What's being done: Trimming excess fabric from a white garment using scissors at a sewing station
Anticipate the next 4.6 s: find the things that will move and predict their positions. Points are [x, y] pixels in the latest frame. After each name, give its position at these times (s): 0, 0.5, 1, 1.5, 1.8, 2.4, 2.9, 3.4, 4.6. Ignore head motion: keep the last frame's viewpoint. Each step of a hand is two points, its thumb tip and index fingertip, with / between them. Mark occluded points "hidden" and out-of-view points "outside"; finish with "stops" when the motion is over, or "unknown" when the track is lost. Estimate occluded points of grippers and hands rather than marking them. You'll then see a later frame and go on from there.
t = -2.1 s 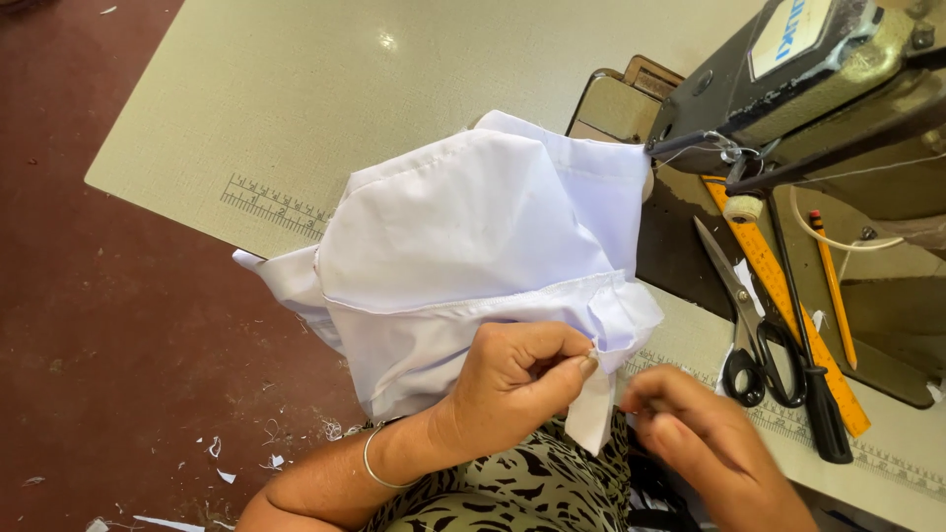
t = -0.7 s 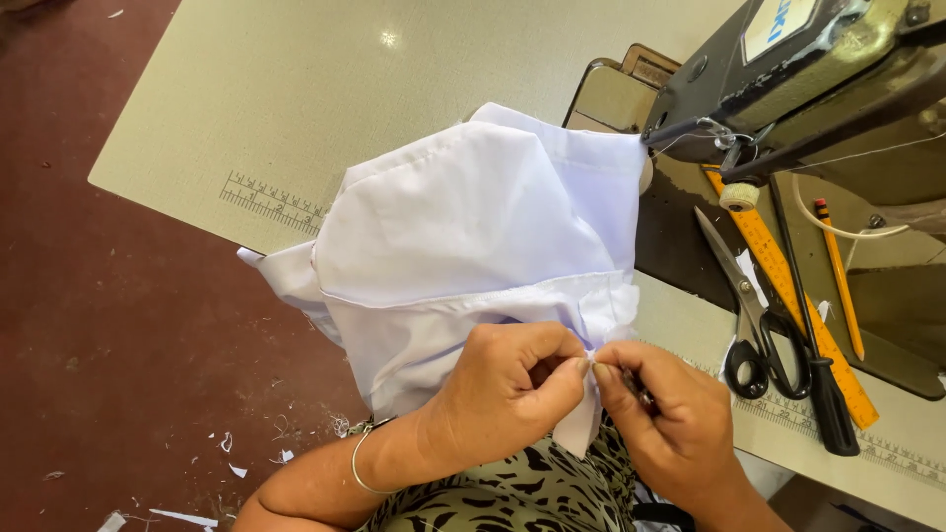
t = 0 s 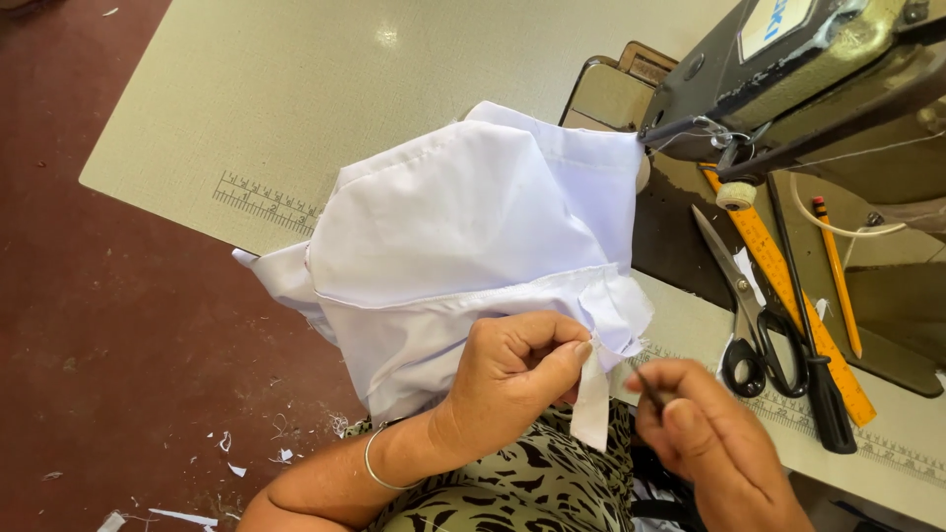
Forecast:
small red thread snips: [653, 396] [629, 390] [625, 393] [623, 393] [619, 389] [643, 373] [666, 357] [655, 335] [626, 411]
left hand: [579, 349]/[588, 368] [586, 354]/[590, 373] [584, 361]/[586, 382] [585, 367]/[581, 387] [580, 369]/[572, 391] [587, 371]/[581, 389] [583, 377]/[571, 391] [590, 374]/[552, 416] [594, 393]/[551, 420]
right hand: [674, 395]/[623, 389] [647, 390]/[606, 408] [640, 391]/[613, 415] [641, 403]/[608, 417] [633, 397]/[620, 423] [633, 402]/[634, 357] [628, 355]/[621, 373] [628, 343]/[621, 347] [642, 423]/[624, 422]

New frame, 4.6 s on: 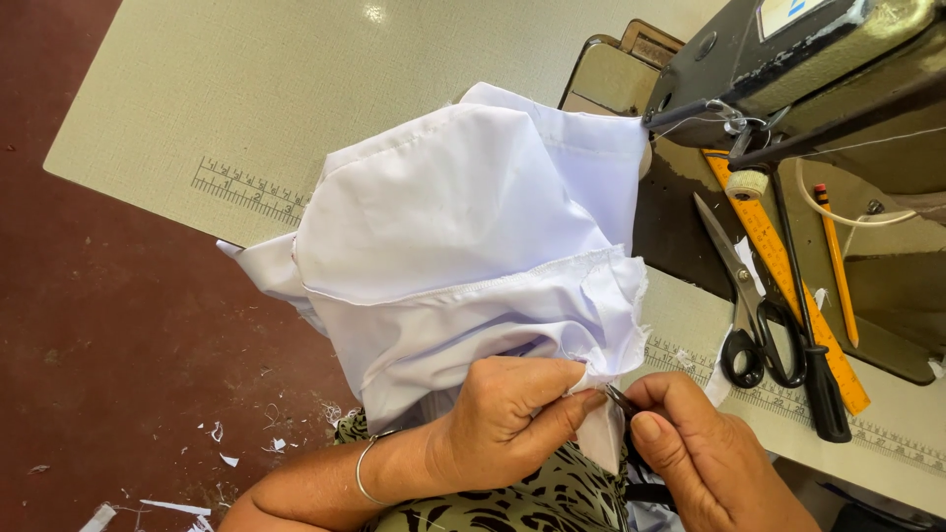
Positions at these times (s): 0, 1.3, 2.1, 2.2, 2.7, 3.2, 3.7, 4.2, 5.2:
small red thread snips: [624, 403] [660, 346] [624, 381] [624, 379] [619, 379] [614, 377] [666, 405] [686, 299] [706, 347]
left hand: [594, 391]/[549, 418] [583, 403]/[560, 409] [568, 360]/[556, 387] [569, 363]/[557, 390] [572, 368]/[563, 391] [569, 369]/[553, 396] [557, 366]/[539, 392] [562, 376]/[552, 388] [567, 367]/[576, 329]
right hand: [640, 416]/[621, 414] [616, 346]/[625, 389] [628, 406]/[625, 376] [624, 402]/[624, 378] [618, 402]/[621, 378] [612, 393]/[613, 378] [628, 425]/[628, 365] [626, 307]/[617, 319] [669, 351]/[638, 335]

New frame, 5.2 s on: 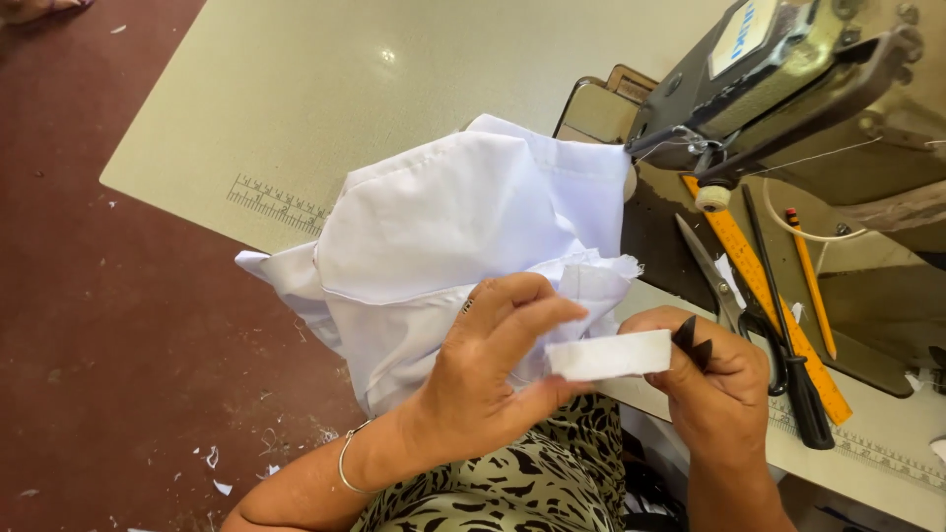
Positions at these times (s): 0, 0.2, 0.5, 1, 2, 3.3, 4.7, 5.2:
white garment: [455, 266] [453, 266] [454, 270] [458, 269] [454, 294] [476, 281] stops
small red thread snips: [692, 346] [704, 334] [676, 342] [716, 359] [674, 336] stops
large black-handled scissors: [727, 301] [727, 301] [727, 301] [727, 301] [727, 301] [733, 336] [631, 439] [631, 441]
left hand: [566, 356]/[573, 317] [580, 311]/[580, 311] [582, 332]/[556, 258] [609, 347]/[612, 343] [626, 268]/[595, 293] [611, 303]/[611, 297] [615, 304]/[613, 302] [632, 333]/[628, 309]
right hand: [657, 346]/[630, 335] [656, 332]/[640, 318] [630, 342]/[630, 332] [665, 364]/[652, 351] [597, 372]/[577, 347] [732, 373]/[745, 356] [611, 483]/[623, 469] [606, 490]/[622, 477]

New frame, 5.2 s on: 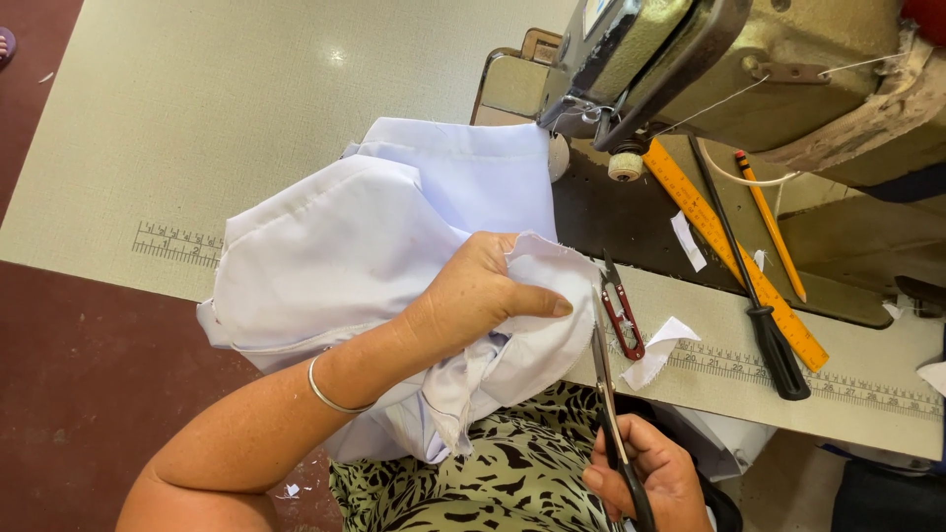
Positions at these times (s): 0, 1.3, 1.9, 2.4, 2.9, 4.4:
large black-handled scissors: [610, 409] [611, 410] [621, 407] [634, 405] [638, 398] [640, 386]
left hand: [570, 310]/[563, 285] [565, 322]/[568, 309] [568, 334]/[557, 319] [564, 342]/[564, 328] [562, 346]/[564, 330] [558, 369]/[575, 345]
right hand: [583, 466]/[600, 450] [584, 468]/[604, 456] [600, 473]/[617, 453] [618, 472]/[641, 452] [626, 468]/[650, 451] [644, 453]/[668, 436]

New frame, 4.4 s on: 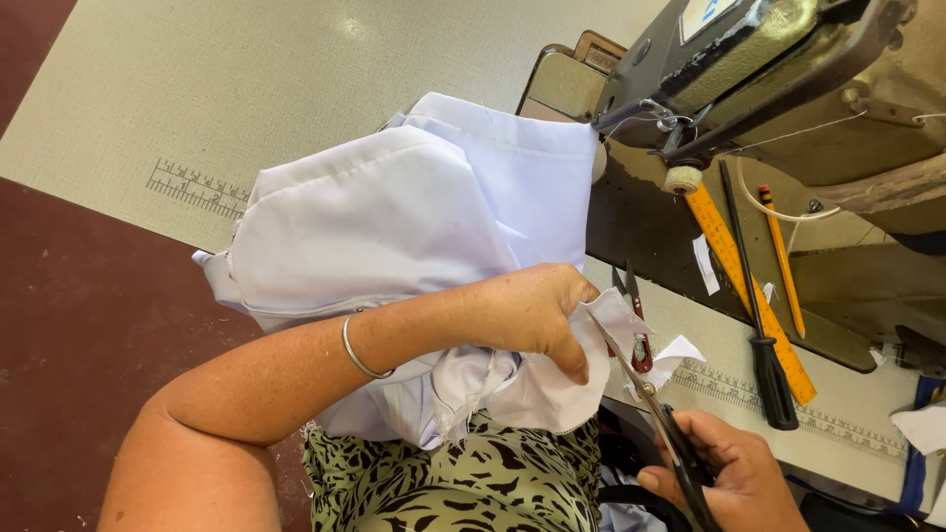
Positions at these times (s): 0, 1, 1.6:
left hand: [582, 381]/[599, 359] [602, 351]/[555, 342] [599, 366]/[586, 364]

